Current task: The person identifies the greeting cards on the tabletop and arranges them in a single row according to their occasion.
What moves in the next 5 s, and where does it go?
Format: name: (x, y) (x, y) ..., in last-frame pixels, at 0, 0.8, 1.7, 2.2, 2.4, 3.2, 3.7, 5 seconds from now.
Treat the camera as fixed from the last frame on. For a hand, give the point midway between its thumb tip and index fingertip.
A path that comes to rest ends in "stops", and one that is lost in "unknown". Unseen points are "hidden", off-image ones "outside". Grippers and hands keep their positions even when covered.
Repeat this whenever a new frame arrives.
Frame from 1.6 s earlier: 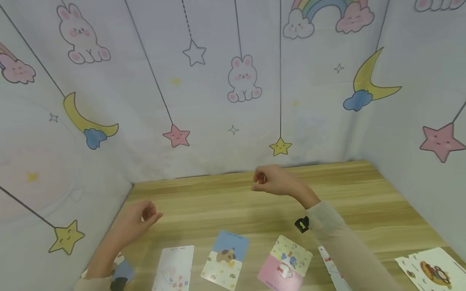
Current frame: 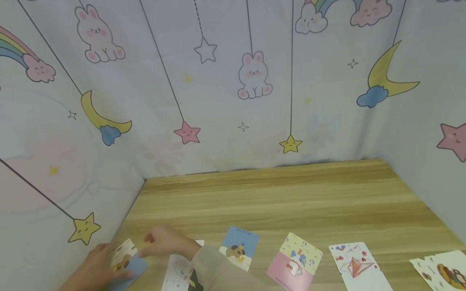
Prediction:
blue and cream puppy card: (126, 264) (123, 263) (127, 260) (139, 241) (145, 233) (170, 213) (180, 204) (187, 199)
left hand: (126, 253) (129, 253) (126, 258) (125, 232) (130, 227) (156, 211) (166, 204) (172, 198)
right hand: (140, 245) (136, 262) (138, 258) (150, 237) (156, 230) (184, 214) (191, 207) (197, 200)

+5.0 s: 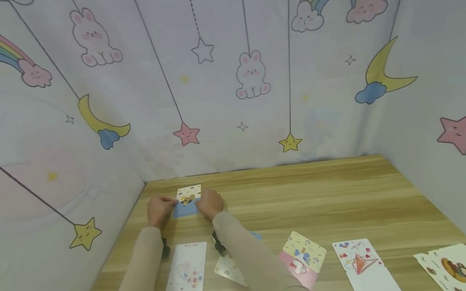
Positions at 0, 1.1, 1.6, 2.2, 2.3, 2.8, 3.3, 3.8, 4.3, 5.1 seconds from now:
blue and cream puppy card: (232, 266) (232, 266) (232, 266) (250, 257) (248, 258) (245, 257) (245, 257) (250, 246) (243, 226) (229, 201)
left hand: (173, 201) (209, 204) (229, 237) (235, 244) (236, 244) (235, 245) (237, 242) (235, 233) (222, 216) (210, 200)
right hand: (198, 201) (223, 201) (242, 229) (247, 250) (247, 250) (247, 251) (247, 254) (252, 235) (249, 218) (236, 196)

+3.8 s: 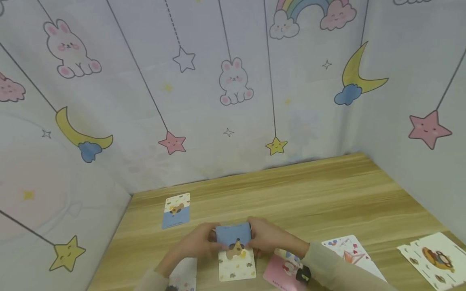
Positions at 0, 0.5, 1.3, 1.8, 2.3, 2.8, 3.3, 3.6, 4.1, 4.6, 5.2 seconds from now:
blue and cream puppy card: (236, 251) (230, 232) (216, 208) (210, 201) (205, 199) (205, 202) (203, 203) (203, 203) (207, 203) stops
left hand: (225, 240) (211, 223) (198, 207) (194, 200) (191, 199) (191, 200) (189, 202) (190, 203) (197, 202) (190, 230) (179, 266)
right hand: (242, 240) (239, 223) (224, 201) (218, 195) (213, 192) (214, 198) (216, 197) (217, 196) (213, 198) (203, 216) (189, 256)

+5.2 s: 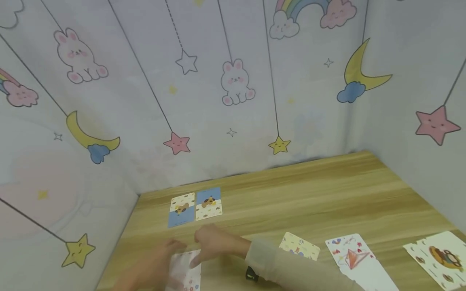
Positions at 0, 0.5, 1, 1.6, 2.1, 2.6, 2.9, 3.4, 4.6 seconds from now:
white floral card: (185, 274) (182, 274) (181, 274) (183, 276) (187, 273) (202, 248) (208, 228) (224, 206) (238, 195)
left hand: (184, 263) (182, 269) (180, 268) (181, 271) (182, 260) (185, 238) (193, 228) (207, 207) (223, 198)
right hand: (193, 254) (187, 271) (185, 273) (189, 275) (197, 262) (212, 236) (218, 222) (231, 201) (243, 191)

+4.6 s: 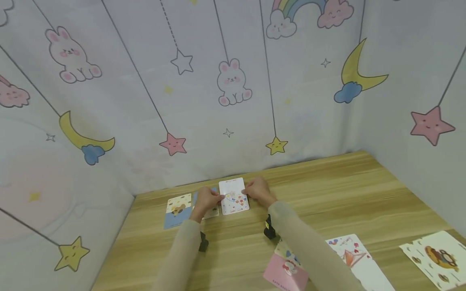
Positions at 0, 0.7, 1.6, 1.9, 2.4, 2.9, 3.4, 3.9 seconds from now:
left hand: (219, 198) (217, 197) (231, 192) (252, 195) (297, 220) (333, 260) (341, 265) (335, 261)
right hand: (240, 191) (239, 195) (249, 188) (264, 191) (308, 214) (334, 242) (347, 253) (346, 253)

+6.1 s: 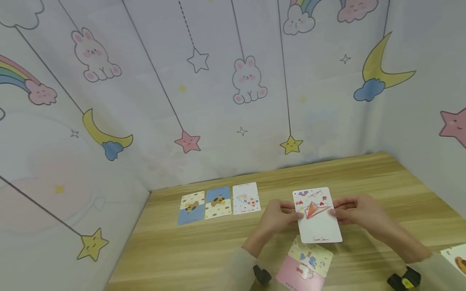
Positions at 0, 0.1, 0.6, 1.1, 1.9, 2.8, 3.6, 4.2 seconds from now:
white paper airplane card: (317, 215) (311, 211) (289, 198) (278, 192) stops
left hand: (296, 213) (290, 209) (270, 198) (261, 193) (256, 193) (269, 199) (290, 251) (295, 260)
right hand: (325, 209) (318, 206) (294, 193) (283, 188) (279, 190) (281, 195) (308, 242) (307, 265)

